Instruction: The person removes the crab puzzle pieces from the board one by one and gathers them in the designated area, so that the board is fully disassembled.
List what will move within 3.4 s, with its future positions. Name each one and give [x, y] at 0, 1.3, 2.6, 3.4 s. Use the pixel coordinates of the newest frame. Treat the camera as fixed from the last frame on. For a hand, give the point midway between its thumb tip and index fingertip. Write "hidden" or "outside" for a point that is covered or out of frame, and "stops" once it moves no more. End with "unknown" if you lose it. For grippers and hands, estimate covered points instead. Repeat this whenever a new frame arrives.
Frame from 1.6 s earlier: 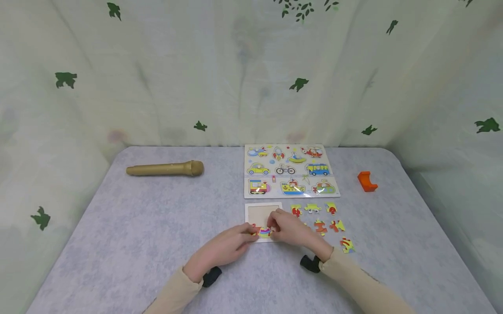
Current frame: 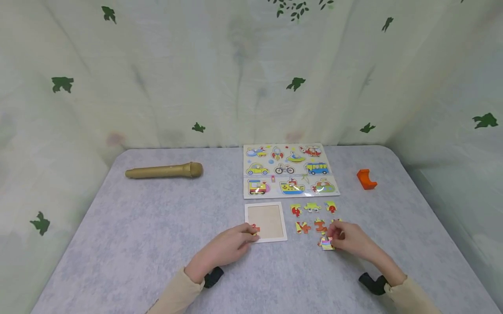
yellow and orange crab puzzle corner piece: [254, 230] [254, 230] [264, 230] [307, 246]
left hand: [246, 241] [242, 242] [235, 243] [236, 242]
right hand: [323, 240] [278, 231] [257, 224] [299, 240]

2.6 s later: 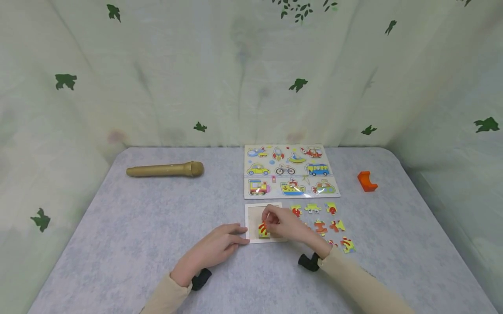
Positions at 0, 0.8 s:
yellow and orange crab puzzle corner piece: [264, 230] [307, 247]
right hand: [258, 224] [299, 241]

